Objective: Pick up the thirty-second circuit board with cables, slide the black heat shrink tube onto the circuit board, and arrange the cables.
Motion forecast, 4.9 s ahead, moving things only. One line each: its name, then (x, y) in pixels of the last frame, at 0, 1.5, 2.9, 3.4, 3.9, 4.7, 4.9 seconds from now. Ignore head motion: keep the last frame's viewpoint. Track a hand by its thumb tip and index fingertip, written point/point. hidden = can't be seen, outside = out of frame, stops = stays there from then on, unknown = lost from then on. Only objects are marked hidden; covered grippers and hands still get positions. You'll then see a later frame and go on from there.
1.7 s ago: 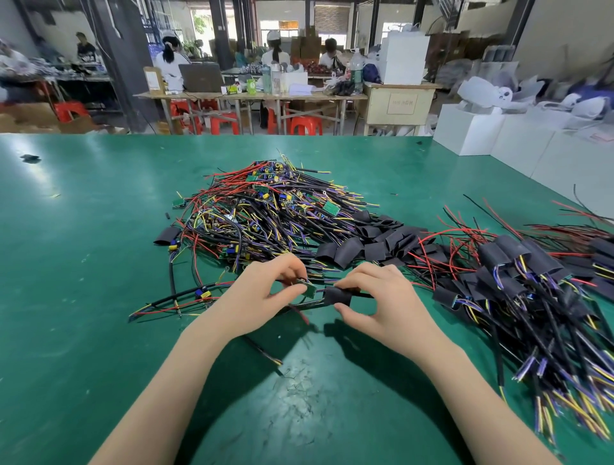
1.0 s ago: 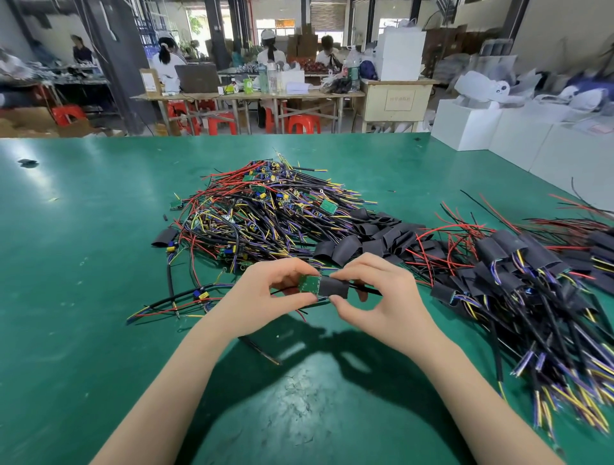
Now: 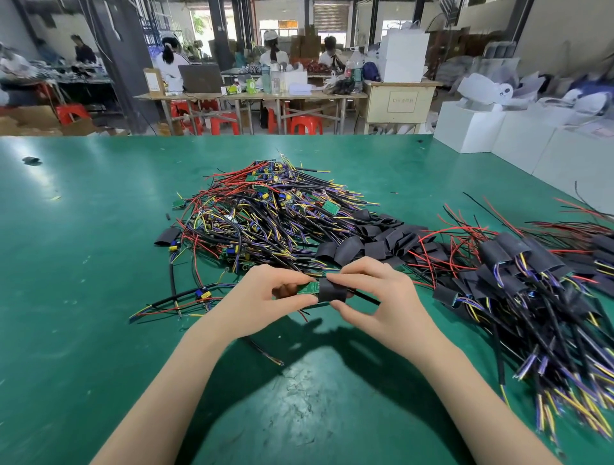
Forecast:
circuit board with cables: (313, 289) (319, 294) (322, 276) (324, 280) (321, 277) (536, 249) (524, 245)
black heat shrink tube: (332, 290) (330, 296) (334, 276) (331, 281) (328, 276) (525, 242) (517, 238)
left hand: (315, 296)/(321, 285) (314, 297)/(328, 276) (306, 273)/(314, 268) (316, 274)/(328, 270) (319, 272)/(331, 271) (289, 264)/(300, 263) (287, 263)/(298, 262)
right hand: (334, 299)/(329, 276) (322, 304)/(320, 282) (331, 290)/(331, 273) (322, 300)/(319, 289) (331, 285)/(325, 287) (541, 235)/(545, 260) (530, 234)/(538, 258)

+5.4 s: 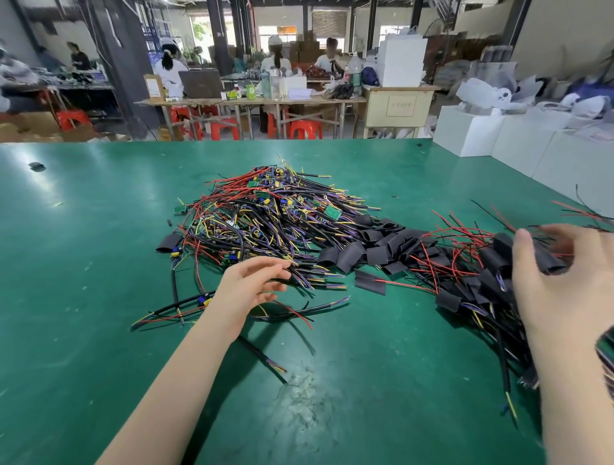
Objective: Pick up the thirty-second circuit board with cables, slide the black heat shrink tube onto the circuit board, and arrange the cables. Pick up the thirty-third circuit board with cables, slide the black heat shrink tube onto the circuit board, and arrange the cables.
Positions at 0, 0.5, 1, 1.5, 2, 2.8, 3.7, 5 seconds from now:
circuit board with cables: hidden hidden hidden hidden (251, 293) (182, 230) (203, 242) (258, 255)
black heat shrink tube: (350, 256) (350, 256) (342, 261) (351, 247) (363, 277) (350, 287) (305, 326) (359, 295)
left hand: (279, 267)/(289, 265) (264, 300)/(286, 290) (279, 290)/(288, 286) (251, 286)/(267, 259) (271, 297)/(275, 283) (181, 222)/(189, 216) (208, 242)/(212, 237) (270, 252)/(256, 255)
right hand: (529, 229)/(544, 231) (379, 281)/(373, 267) (355, 263)/(340, 253) (353, 255)/(352, 244) (359, 288)/(364, 276) (347, 302)/(348, 280) (302, 343)/(311, 326) (358, 311)/(362, 290)

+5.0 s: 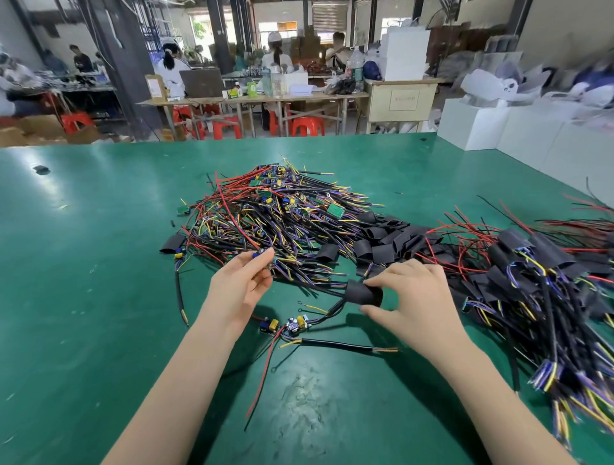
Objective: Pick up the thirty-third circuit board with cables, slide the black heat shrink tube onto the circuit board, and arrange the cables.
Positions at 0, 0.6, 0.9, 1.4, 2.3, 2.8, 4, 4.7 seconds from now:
circuit board with cables: (261, 255) (309, 286) (320, 287) (324, 292) (327, 289) (327, 290) stops
black heat shrink tube: (364, 294) (349, 292) (345, 294) (343, 296) (340, 295) (340, 295) (341, 301) (343, 296)
left hand: (273, 252)/(259, 255) (313, 281)/(308, 282) (319, 280)/(314, 283) (321, 287)/(319, 287) (327, 284)/(322, 276) (320, 290)/(319, 286) (325, 291)/(332, 283) (314, 277)/(325, 281)
right hand: (363, 310)/(367, 289) (346, 311)/(349, 283) (344, 313)/(344, 286) (343, 315)/(343, 286) (336, 310)/(338, 288) (340, 310)/(338, 282) (339, 317)/(336, 292) (344, 313)/(344, 292)

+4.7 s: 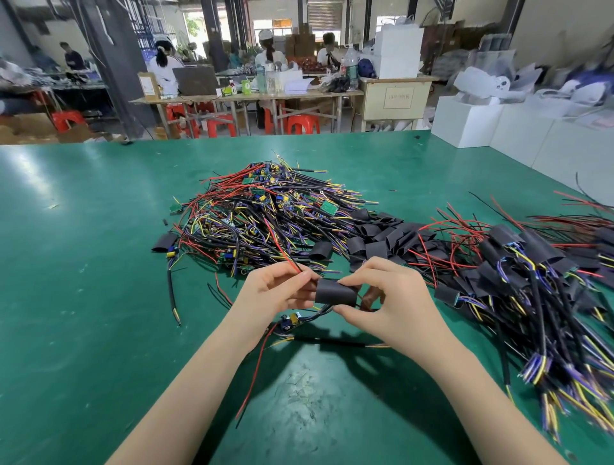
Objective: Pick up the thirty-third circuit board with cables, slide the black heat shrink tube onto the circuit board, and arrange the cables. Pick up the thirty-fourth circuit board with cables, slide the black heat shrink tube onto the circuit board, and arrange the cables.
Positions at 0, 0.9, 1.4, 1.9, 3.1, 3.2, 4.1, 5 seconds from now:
circuit board with cables: (290, 321) (290, 321) (290, 318) (275, 266) (257, 246) (258, 247) (294, 291) (305, 306)
black heat shrink tube: hidden hidden (392, 269) (386, 275) (384, 247) (385, 246) (336, 296) (340, 316)
left hand: (306, 274)/(317, 278) (293, 277)/(292, 281) (296, 325)/(292, 313) (273, 271)/(280, 262) (250, 248)/(261, 234) (252, 248)/(262, 235) (293, 296)/(299, 284) (307, 310)/(313, 294)
right hand: (336, 310)/(337, 288) (369, 277)/(372, 256) (389, 272)/(391, 261) (382, 277)/(376, 259) (377, 254)/(374, 232) (379, 252)/(376, 230) (331, 305)/(324, 286) (331, 328)/(330, 303)

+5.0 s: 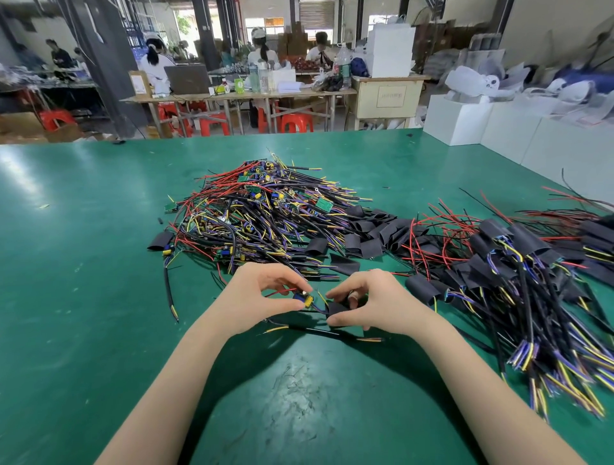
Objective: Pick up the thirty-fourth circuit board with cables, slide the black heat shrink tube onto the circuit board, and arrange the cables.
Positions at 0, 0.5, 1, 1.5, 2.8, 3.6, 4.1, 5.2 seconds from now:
circuit board with cables: (303, 299) (312, 290) (314, 291) (312, 290) (312, 288) (313, 288) (314, 281) (318, 276)
black heat shrink tube: (337, 310) (335, 296) (337, 293) (338, 292) (331, 296) (331, 293) (327, 288) (333, 277)
left hand: (304, 304)/(310, 288) (308, 295)/(310, 282) (311, 293)/(321, 274) (310, 292)/(317, 285) (312, 291)/(313, 277) (313, 291)/(317, 274) (309, 284)/(314, 270) (312, 282)/(311, 269)
right hand: (328, 321)/(326, 297) (322, 306)/(324, 287) (324, 304)/(321, 277) (325, 303)/(318, 274) (325, 309)/(317, 274) (326, 305)/(318, 269) (331, 306)/(334, 283) (320, 292)/(336, 286)

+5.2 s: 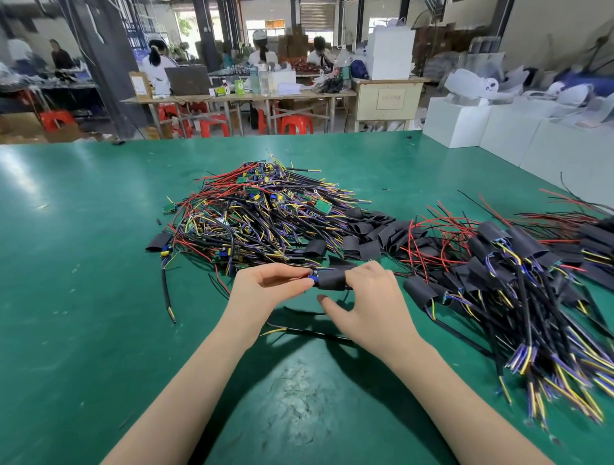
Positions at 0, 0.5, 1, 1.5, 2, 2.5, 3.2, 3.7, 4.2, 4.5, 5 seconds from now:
circuit board with cables: (316, 278) (310, 274) (309, 275) (313, 279) (309, 277) (309, 282) (307, 278) (307, 284) (312, 270) (311, 267) (302, 273)
black heat shrink tube: (331, 279) (322, 283) (323, 284) (322, 290) (322, 284) (323, 287) (318, 279) (315, 282) (325, 267) (324, 265) (317, 274)
left hand: (310, 284)/(309, 271) (307, 280)/(304, 260) (301, 280)/(304, 267) (306, 284)/(310, 272) (305, 282)/(314, 266) (307, 290)/(313, 273) (298, 276)/(303, 277) (300, 282)/(306, 287) (295, 276)/(305, 273) (308, 271)/(323, 261) (305, 274)/(329, 270)
right hand: (318, 294)/(335, 288) (330, 281)/(323, 277) (319, 297)/(324, 284) (318, 304)/(312, 280) (322, 293)/(320, 277) (331, 285)/(330, 281) (323, 291)/(327, 262) (330, 280)/(324, 272) (339, 265)/(332, 251) (338, 264)/(327, 250) (331, 268)/(330, 238)

